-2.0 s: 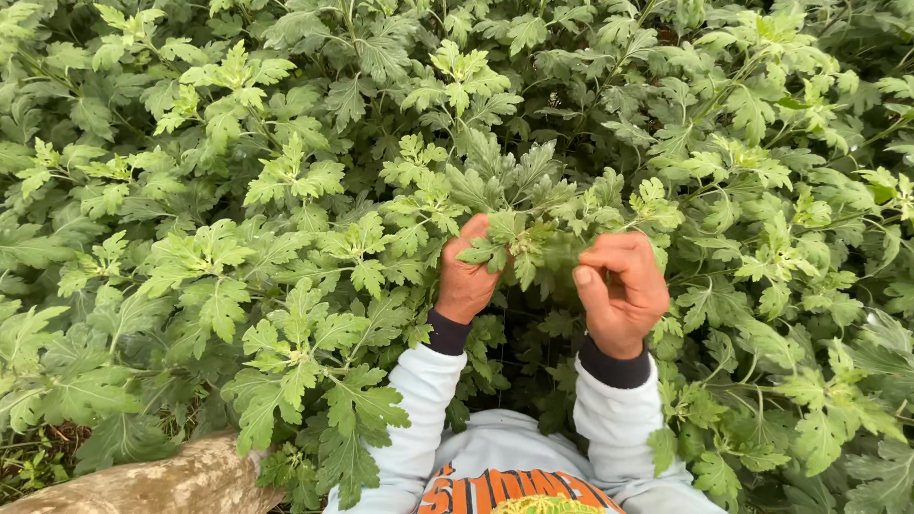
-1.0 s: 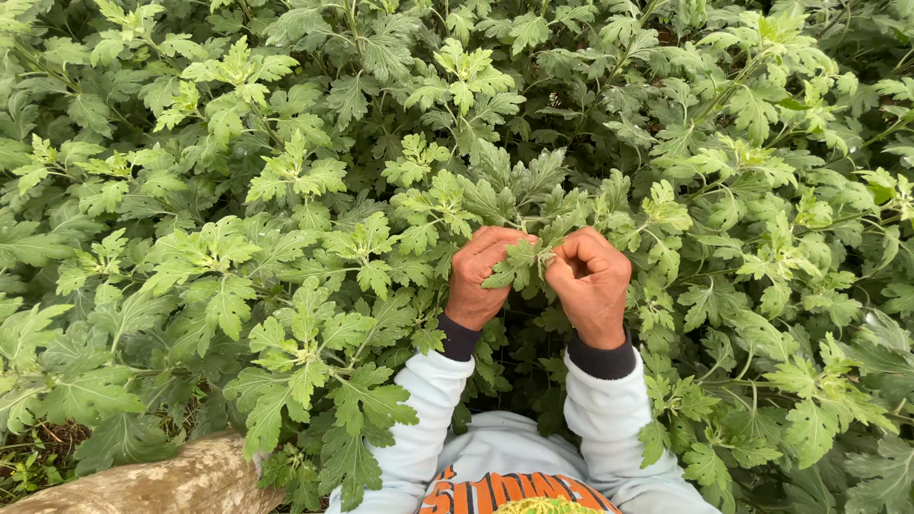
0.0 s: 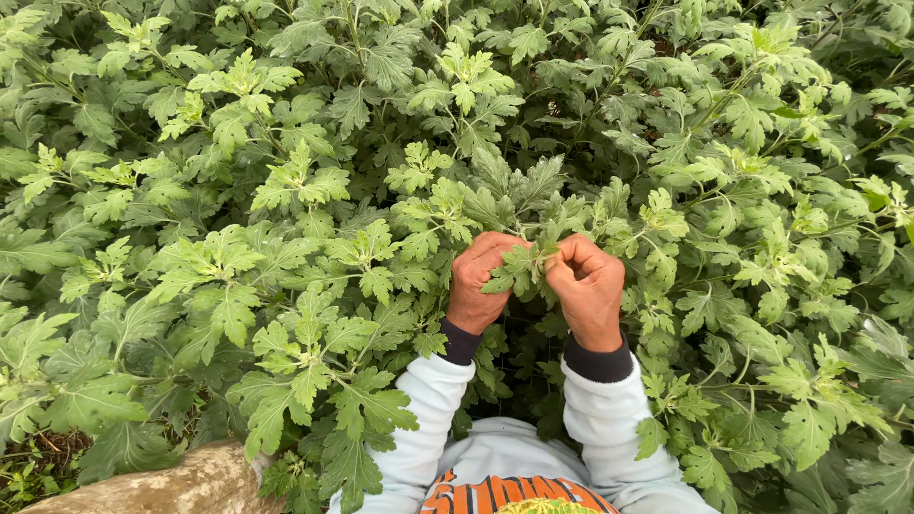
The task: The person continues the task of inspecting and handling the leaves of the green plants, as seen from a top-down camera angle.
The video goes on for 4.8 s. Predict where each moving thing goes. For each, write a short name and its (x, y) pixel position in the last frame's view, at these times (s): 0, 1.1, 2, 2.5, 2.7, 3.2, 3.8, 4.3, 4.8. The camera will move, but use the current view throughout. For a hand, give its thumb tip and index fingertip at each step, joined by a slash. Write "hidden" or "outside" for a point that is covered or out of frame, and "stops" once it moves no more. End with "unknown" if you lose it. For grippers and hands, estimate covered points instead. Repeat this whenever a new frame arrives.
leafy green chrysanthemum shoot: (537, 258) (524, 252) (504, 233) (510, 238) (508, 237) (514, 239) (517, 252) (512, 251) (504, 231)
left hand: (531, 257)/(533, 253) (525, 251)/(525, 237) (506, 241)/(499, 225) (511, 242)/(501, 221) (507, 239)/(496, 220) (517, 243)/(502, 228) (517, 247)/(506, 238) (513, 248)/(505, 230) (501, 242)/(490, 222)
right hand: (549, 260)/(552, 273) (545, 242)/(540, 249) (530, 248)/(516, 235) (532, 252)/(523, 240) (529, 254)/(520, 242) (540, 251)/(522, 243) (539, 251)/(529, 238) (531, 252)/(522, 243) (530, 244)/(525, 242)

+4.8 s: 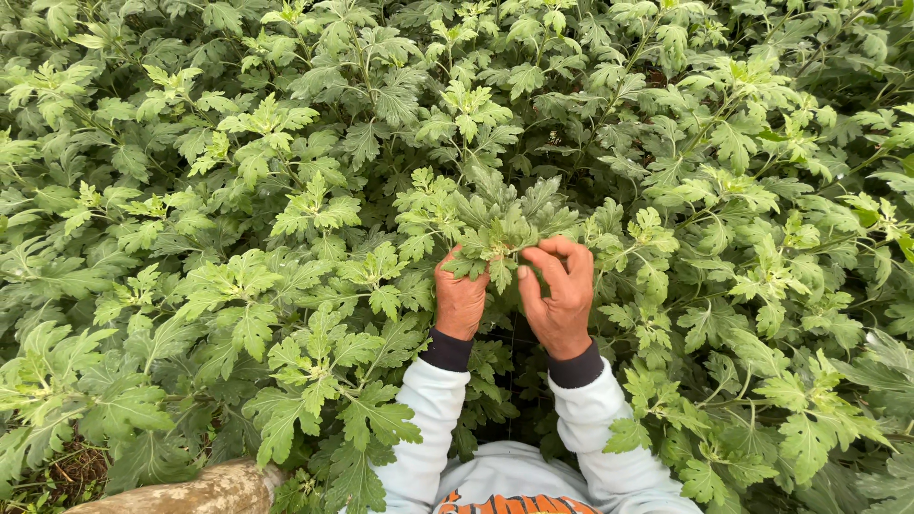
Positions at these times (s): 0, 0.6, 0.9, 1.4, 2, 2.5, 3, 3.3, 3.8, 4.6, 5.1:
leafy green chrysanthemum shoot: (501, 250) (413, 128) (413, 128) (413, 128) hidden hidden hidden hidden hidden hidden hidden
leafy green chrysanthemum shoot: (373, 276) (373, 276) (373, 276) (426, 329) (441, 382) (441, 447) (440, 454) (437, 441) (429, 438) (429, 454) (421, 488)
left hand: (503, 262)/(491, 244) (547, 354)/(539, 306) outside/(573, 480) (435, 419)/(437, 412) (434, 391)/(435, 380) (433, 451)/(438, 443) (435, 455)/(437, 446) (432, 440)/(430, 426) (421, 445)/(416, 436) (430, 459)/(426, 451) (409, 468)/(415, 478)
right hand: (528, 263)/(523, 260) (526, 265)/(530, 254) (430, 358)/(423, 326) (444, 343)/(461, 354) (438, 392)/(443, 394) (440, 450)/(451, 451) (447, 455)/(445, 464) (429, 455)/(430, 451) (427, 439)/(426, 426) (454, 448)/(441, 455) (433, 487)/(438, 501)

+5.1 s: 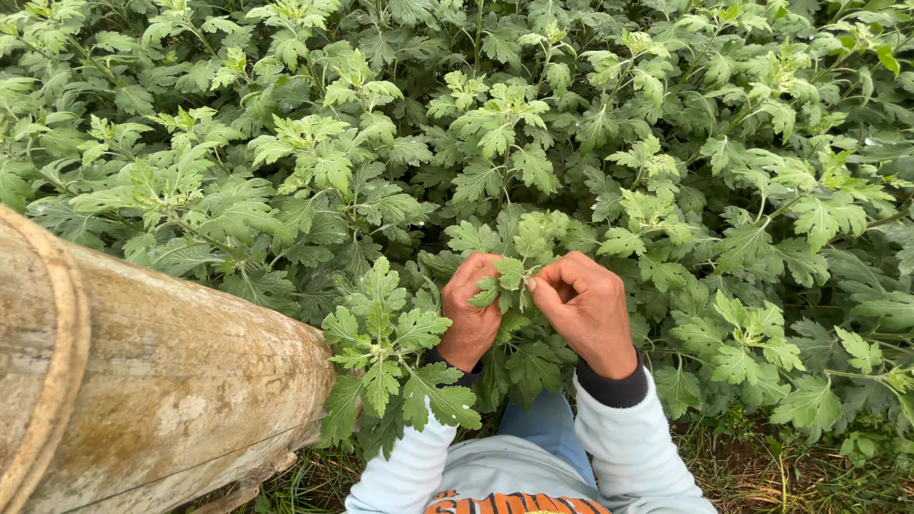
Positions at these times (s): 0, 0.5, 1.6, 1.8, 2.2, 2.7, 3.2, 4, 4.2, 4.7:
leafy green chrysanthemum shoot: (524, 280) (534, 283) (497, 223) (486, 216) (455, 192) (491, 206) (480, 223) (458, 174) stops
broad-leaved green chrysanthemum shoot: (380, 350) (380, 350) (380, 350) (380, 350) (380, 350) (380, 350) (380, 350) (380, 350) (380, 350) (385, 308)
left hand: (507, 269)/(516, 272) (517, 278)/(523, 285) (488, 271)/(482, 243) (471, 277)/(458, 245) (457, 275)/(436, 241) (465, 275)/(447, 241) (464, 265)/(466, 255) (471, 271)/(463, 239) (481, 280)/(468, 237) (500, 321)/(509, 310)
right hand: (533, 282)/(540, 292) (545, 283)/(547, 295) (552, 296)/(544, 289) (511, 270)/(505, 262) (451, 225)/(459, 236) (472, 239)/(482, 220) (477, 248)/(474, 261) (514, 267)/(515, 278) (511, 341)/(509, 303) (562, 346)/(555, 344)

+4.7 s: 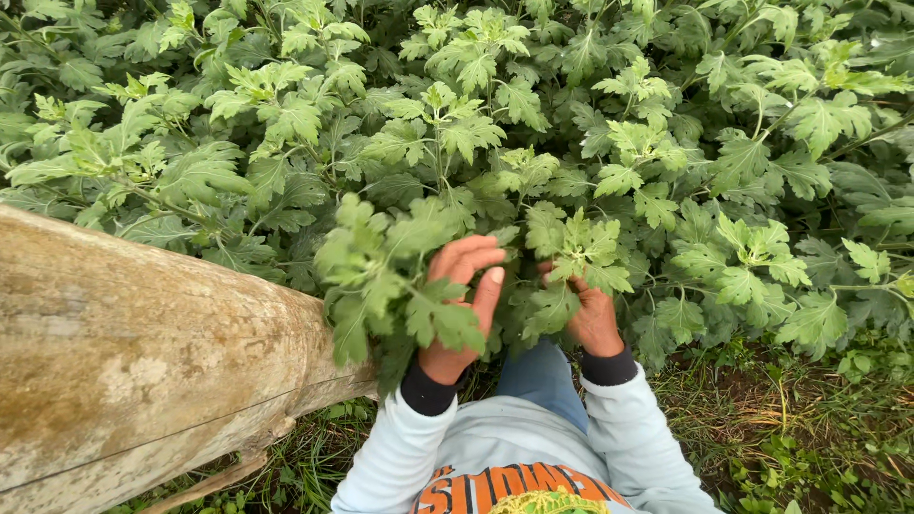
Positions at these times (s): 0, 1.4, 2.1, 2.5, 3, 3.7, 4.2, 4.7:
small leafy green shoot: (581, 254) (560, 280) (587, 241) (563, 268) stops
broad-leaved green chrysanthemum shoot: (374, 266) (414, 237) (414, 237) (414, 237) (432, 221) (479, 196) (478, 201) (500, 219)
left hand: (495, 266)/(504, 253) (541, 281)/(535, 257) (553, 322)/(537, 268) (465, 337)/(470, 327) (435, 294)/(416, 266) (460, 282)/(449, 259) (462, 283)/(459, 274) (455, 287)/(455, 289)
right hand: (562, 291)/(554, 289) (556, 296)/(559, 280) (578, 262)/(593, 257) (476, 323)/(481, 330) (464, 303)/(454, 283) (499, 264)/(503, 256) (490, 280)/(491, 270) (512, 266)/(495, 251)

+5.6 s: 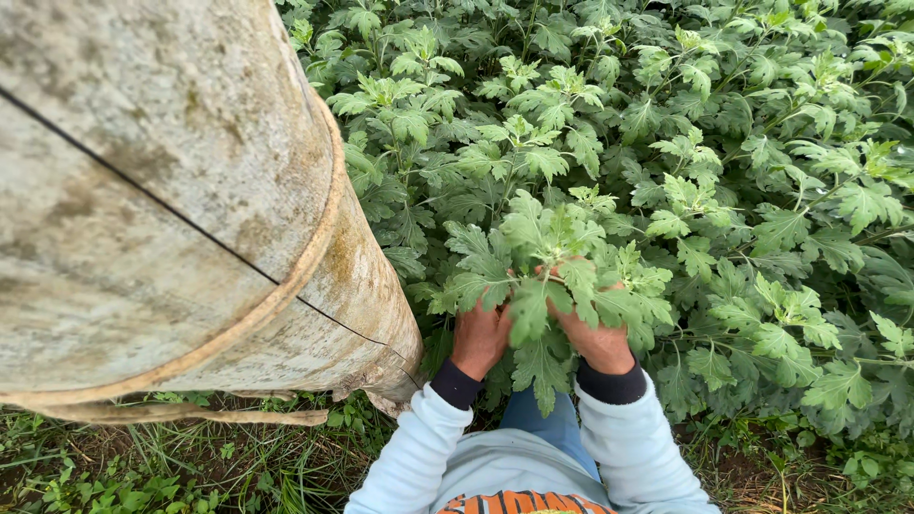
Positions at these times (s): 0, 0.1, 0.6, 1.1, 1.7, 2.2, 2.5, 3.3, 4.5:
broad-leaved green chrysanthemum shoot: (557, 248) (566, 239) (587, 266) (567, 284) (575, 279) (557, 275) (555, 288) (583, 314) (569, 317)
left hand: (509, 316)/(503, 305) (516, 299)/(510, 299) (530, 313)/(524, 318) (547, 315)/(519, 260) (555, 303)/(557, 280) (551, 306)/(547, 292) (540, 308)/(538, 285) (571, 322)/(564, 294) (548, 313)/(550, 293)
right hand: (519, 289)/(535, 275) (519, 290)/(537, 280) (603, 288)/(570, 271) (566, 289)/(559, 283) (560, 292)/(563, 287) (560, 290)/(563, 283) (581, 301)/(583, 293) (624, 323)/(631, 320) (580, 313)/(581, 313)

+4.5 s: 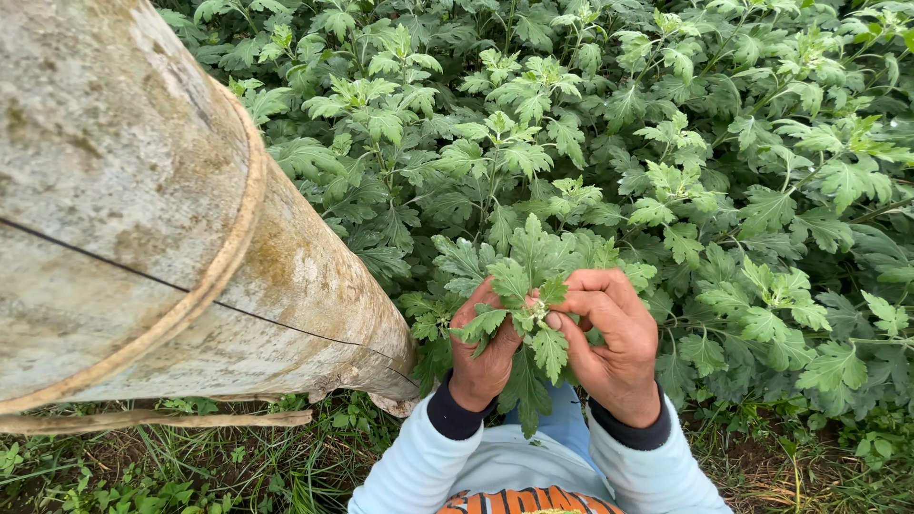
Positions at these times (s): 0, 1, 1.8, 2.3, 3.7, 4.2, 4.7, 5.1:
broad-leaved green chrysanthemum shoot: (537, 314) (533, 313) (533, 309) (528, 321) (531, 313) (525, 308) (540, 247) (540, 241)
left hand: (523, 310)/(524, 290) (514, 315)/(522, 282) (524, 320)/(507, 290) (520, 317)/(517, 294) (527, 314)/(532, 303) (521, 303)/(527, 292) (513, 279)/(495, 240) (478, 299)/(473, 324)
right hand: (551, 309)/(552, 309) (562, 328)/(541, 327) (552, 318)/(539, 315) (563, 320)/(542, 317) (552, 323)/(545, 310) (553, 316)/(541, 307) (576, 312)/(568, 314) (541, 307)/(561, 323)

